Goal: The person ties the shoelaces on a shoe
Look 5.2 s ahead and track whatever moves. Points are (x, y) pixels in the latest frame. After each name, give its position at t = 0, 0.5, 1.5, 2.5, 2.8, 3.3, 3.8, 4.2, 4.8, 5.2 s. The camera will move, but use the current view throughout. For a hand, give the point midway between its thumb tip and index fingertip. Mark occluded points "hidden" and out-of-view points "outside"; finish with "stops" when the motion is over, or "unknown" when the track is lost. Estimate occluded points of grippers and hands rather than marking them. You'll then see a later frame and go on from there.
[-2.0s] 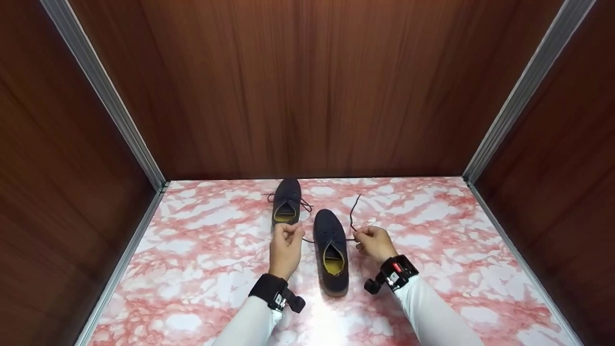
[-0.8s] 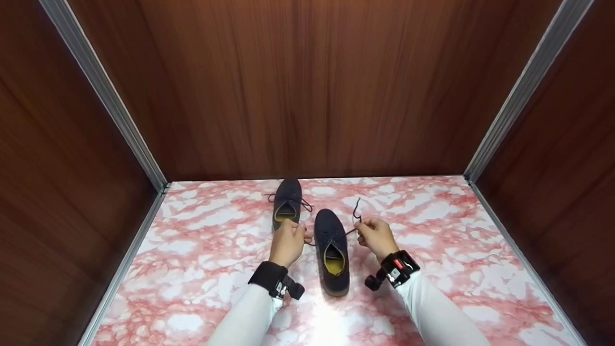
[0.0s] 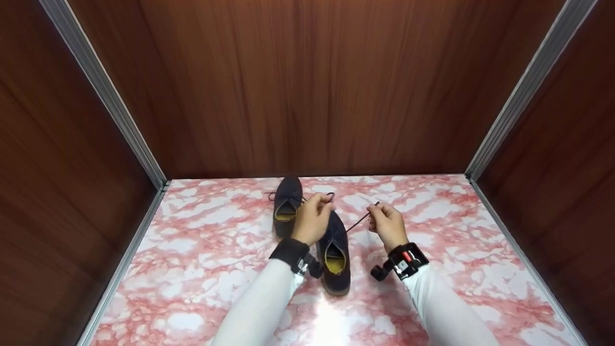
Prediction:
dark shoelace: (345, 231) (346, 231) (342, 228) (337, 230) (339, 227) (341, 225) (341, 221) (340, 221) (333, 225) (332, 229)
left hand: (337, 200) (331, 220) (337, 227) (332, 221) (330, 216) (330, 217) (334, 218) (334, 218) (331, 220) (329, 223)
right hand: (374, 206) (372, 208) (348, 199) (346, 235) (353, 232) (358, 222) (355, 209) (348, 203) (339, 213) (340, 224)

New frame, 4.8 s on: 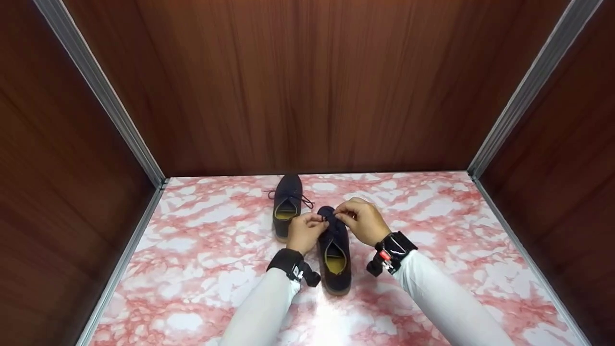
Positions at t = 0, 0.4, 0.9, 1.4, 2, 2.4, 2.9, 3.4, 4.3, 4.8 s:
left hand: (332, 219) (329, 222) (327, 224) (328, 225) (326, 226) (325, 226) (321, 225) (323, 226) (322, 208) (317, 209)
right hand: (340, 212) (341, 223) (355, 224) (358, 229) (356, 237) (368, 229) (382, 224) (395, 210) (380, 208) (383, 206)

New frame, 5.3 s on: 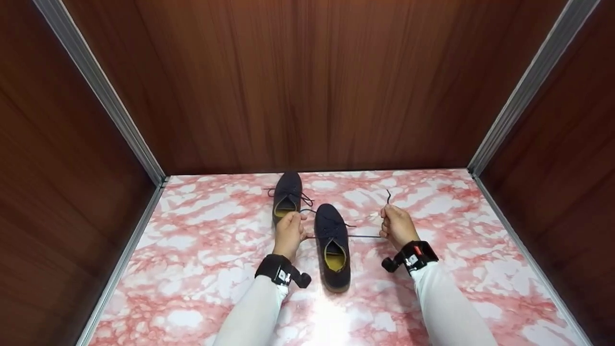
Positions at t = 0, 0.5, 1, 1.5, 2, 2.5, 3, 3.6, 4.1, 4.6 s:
dark shoelace: (337, 235) (335, 237) (335, 238) (334, 238) (335, 236) (334, 228) (326, 226) (324, 235) stops
left hand: (309, 213) (308, 220) (309, 231) (308, 233) (311, 234) (312, 232) (315, 232) (315, 226) stops
right hand: (388, 208) (389, 218) (389, 225) (387, 225) (371, 209) (356, 197) (333, 197) (337, 225) (329, 247) (334, 233)

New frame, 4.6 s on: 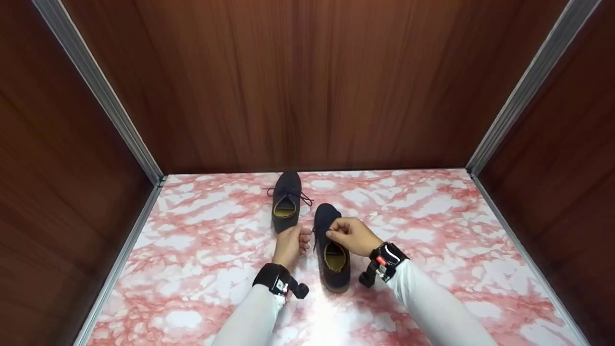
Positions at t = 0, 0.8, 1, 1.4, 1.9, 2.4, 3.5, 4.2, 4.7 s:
dark shoelace: (325, 235) (328, 230) (328, 229) (329, 229) (329, 224) (332, 229) (341, 233) stops
left hand: (312, 226) (319, 227) (320, 230) (319, 233) (301, 231) (311, 245) (344, 252) (338, 230) (336, 230)
right hand: (334, 233) (343, 224) (342, 222) (343, 222) (348, 217) (350, 213) stops

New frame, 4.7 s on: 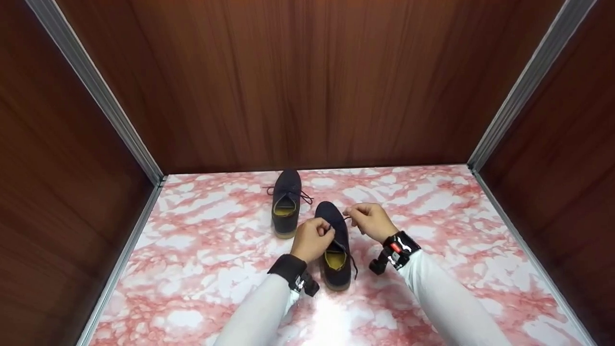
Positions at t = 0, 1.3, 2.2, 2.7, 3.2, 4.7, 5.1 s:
left hand: (336, 228) (325, 224) (328, 228) (323, 223) (326, 226) stops
right hand: (350, 210) (352, 240) (350, 224) (339, 222) (338, 227) (339, 219) (345, 224)

